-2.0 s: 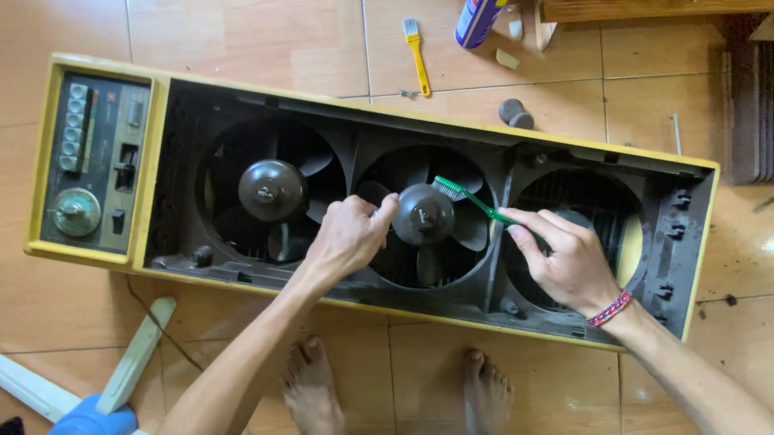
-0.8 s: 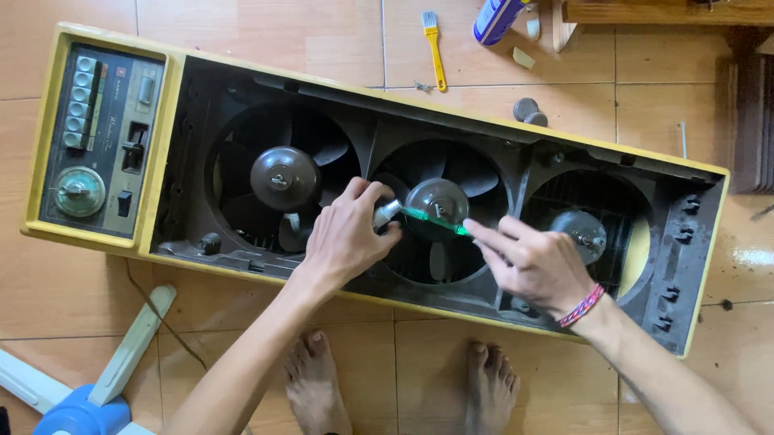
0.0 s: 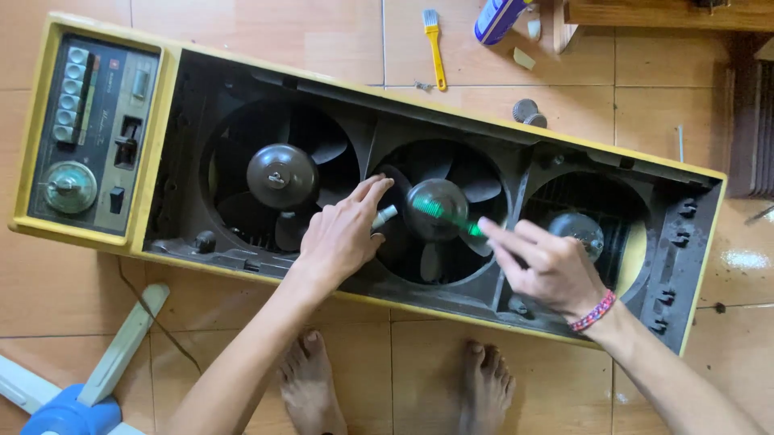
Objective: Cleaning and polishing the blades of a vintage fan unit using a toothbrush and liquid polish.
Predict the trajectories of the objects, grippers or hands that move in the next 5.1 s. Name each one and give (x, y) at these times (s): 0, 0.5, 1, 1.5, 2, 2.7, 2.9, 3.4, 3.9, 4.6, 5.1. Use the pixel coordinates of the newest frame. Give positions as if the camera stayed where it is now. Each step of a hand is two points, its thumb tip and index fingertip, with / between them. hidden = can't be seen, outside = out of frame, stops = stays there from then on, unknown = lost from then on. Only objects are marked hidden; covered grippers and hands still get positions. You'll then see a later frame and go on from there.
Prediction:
green toothbrush: (460, 222) (475, 213) (473, 207) (466, 234) (465, 237) (463, 248) (471, 235) (447, 214) (444, 214) (452, 247) (450, 241)
left hand: (373, 240)/(384, 186) (367, 232)/(374, 209) (365, 234)/(371, 209) (365, 232)/(373, 211) (365, 231)/(374, 207) (369, 232)/(377, 210) (366, 230)/(377, 208) (364, 231)/(374, 209) (364, 230)/(373, 208) (367, 229)/(374, 208) (362, 223)/(370, 204)
right hand: (496, 241)/(477, 225) (504, 236)/(488, 221) (503, 227)/(488, 213) (500, 250)/(485, 237) (510, 252)/(491, 237) (503, 258)/(485, 242) (509, 252)/(492, 235) (481, 233)/(465, 214) (474, 236)/(457, 213) (491, 265)/(471, 241) (490, 261)/(476, 236)

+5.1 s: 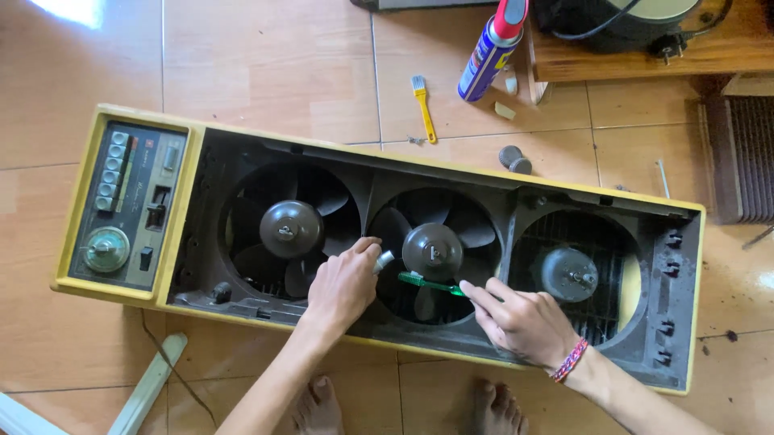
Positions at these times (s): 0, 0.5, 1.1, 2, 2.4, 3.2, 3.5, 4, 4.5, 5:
green toothbrush: (444, 286) (456, 267) (447, 279) (478, 268) (484, 265) (473, 272) (473, 267) (468, 265) (484, 254) (461, 240)
small clear spray bottle: (382, 261) (383, 261) (383, 259) (383, 263) (388, 267) (416, 258) (416, 259) (410, 258) (405, 258) (412, 256)
left hand: (363, 273)/(370, 255) (363, 273)/(370, 255) (361, 269)/(367, 252) (365, 277)/(374, 255) (376, 283)/(380, 254) (415, 277)/(417, 230) (419, 280)/(410, 228) stops
right hand: (483, 304)/(468, 280) (491, 285)/(478, 264) (481, 295)/(469, 276) (497, 290)/(489, 282) (500, 286)/(492, 278) (491, 297)/(482, 286) (491, 293)/(482, 282) (488, 291)/(480, 281) (499, 278)/(493, 268) (483, 261)/(473, 248)

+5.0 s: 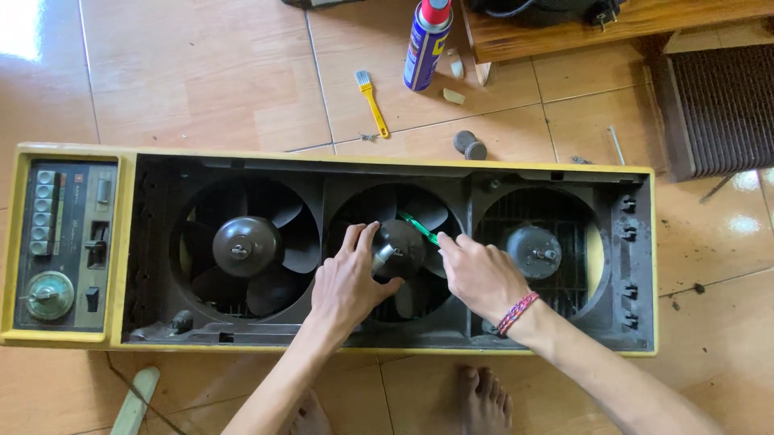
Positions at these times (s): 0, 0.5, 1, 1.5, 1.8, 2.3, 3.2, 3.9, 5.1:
green toothbrush: (427, 233) (438, 228) (449, 217) (467, 237) (477, 230) (485, 232) (450, 236) (460, 246) (431, 220)
small clear spray bottle: (381, 256) (382, 258) (382, 259) (391, 252) (398, 264) (426, 210) (389, 245) (385, 243) (384, 241)
left hand: (390, 283)/(372, 226) (391, 285)/(376, 227) (389, 284)/(378, 227) (417, 277)/(385, 218) (411, 192)/(426, 266) (440, 199)/(411, 228) (391, 274)/(384, 223) (393, 274)/(384, 225) (398, 274)/(380, 225)
right hand: (451, 252)/(441, 239) (451, 242)/(450, 239) (472, 236)/(463, 221) (492, 253)/(483, 244) (503, 244)/(491, 234) (504, 245)/(496, 233) (474, 257)/(456, 243) (484, 264)/(473, 257) (449, 233)/(442, 225)

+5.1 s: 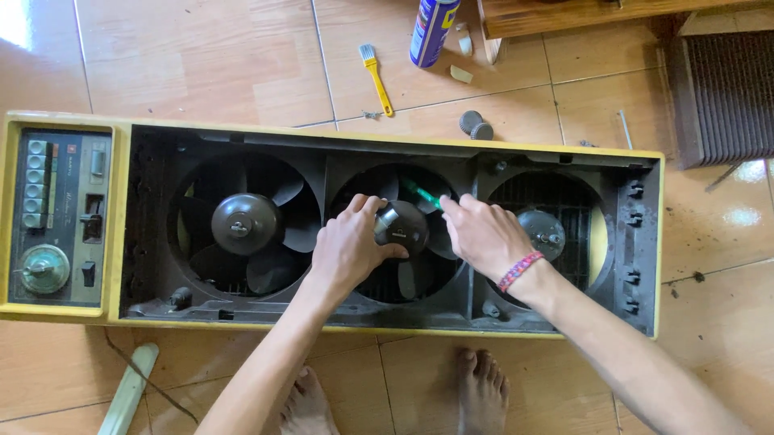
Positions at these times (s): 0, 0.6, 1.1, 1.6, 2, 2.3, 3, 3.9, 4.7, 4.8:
green toothbrush: (434, 201) (457, 195) (457, 240) (447, 221) (422, 207) (436, 212) (443, 214) (424, 210) (474, 215) (471, 219)
left hand: (399, 255)/(381, 205) (398, 254)/(381, 206) (400, 255)/(380, 206) (403, 252)/(375, 208) (403, 253)/(374, 211) (404, 254)/(375, 213) (405, 255)/(397, 206) (401, 256)/(399, 212) (409, 252)/(387, 208) (409, 254)/(384, 209)
right hand: (453, 215)/(445, 207) (486, 216)/(469, 199) (487, 267)/(471, 246) (473, 236)/(461, 228) (437, 213)/(435, 222) (458, 222)/(453, 228) (472, 230)/(462, 218) (438, 220)/(436, 220) (501, 230)/(490, 218) (499, 232)/(485, 215)

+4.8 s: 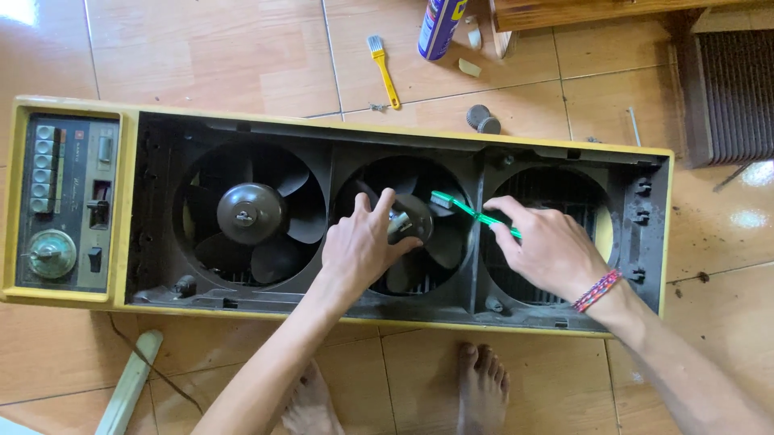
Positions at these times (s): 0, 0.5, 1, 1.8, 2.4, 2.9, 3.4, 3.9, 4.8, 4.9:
green toothbrush: (474, 214) (440, 209) (469, 210) (463, 219) (494, 209) (496, 212) (486, 219) (464, 202) (470, 212) (469, 222)
small clear spray bottle: (397, 222) (397, 223) (399, 220) (396, 221) (401, 242) (433, 184) (418, 193) (409, 222) stops
left hand: (411, 247)/(386, 201) (397, 253)/(387, 203) (398, 249)/(387, 202) (398, 252)/(389, 202) (438, 179)/(431, 242) (442, 171)/(417, 204) (442, 201)/(407, 196) (395, 256)/(401, 195) stops
right hand: (503, 228)/(489, 210) (459, 217)/(453, 216) (497, 235)/(487, 221) (490, 240)/(488, 236) (518, 223)/(507, 217) (519, 225)/(510, 218) (507, 232)/(501, 229) (488, 226)/(480, 215) (501, 247)/(488, 228) (499, 252)/(486, 237)

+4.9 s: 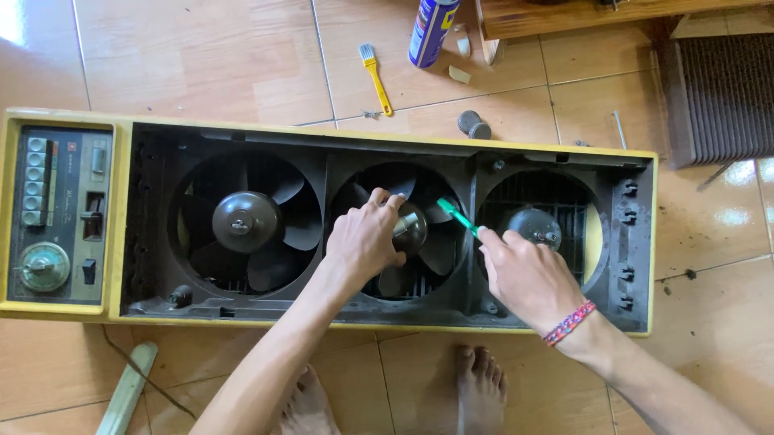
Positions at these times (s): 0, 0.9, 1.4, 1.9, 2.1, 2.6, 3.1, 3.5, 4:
green toothbrush: (466, 222) (455, 215) (447, 194) (449, 216) (477, 214) (451, 220) (467, 222) (445, 216) (473, 208)
left hand: (396, 259)/(397, 198) (404, 259)/(389, 199) (402, 257)/(390, 200) (405, 256)/(388, 199) (404, 256)/(387, 199) (404, 253)/(384, 200) (414, 251)/(377, 210) (411, 253)/(374, 216) (416, 254)/(391, 193)
right hand: (496, 251)/(483, 237) (485, 245)/(465, 224) (471, 215)/(460, 203) (473, 234)/(469, 234) (500, 225)/(495, 225) (476, 240)/(472, 236) (488, 236)/(482, 235) (464, 227)/(455, 227) (499, 233)/(494, 223)

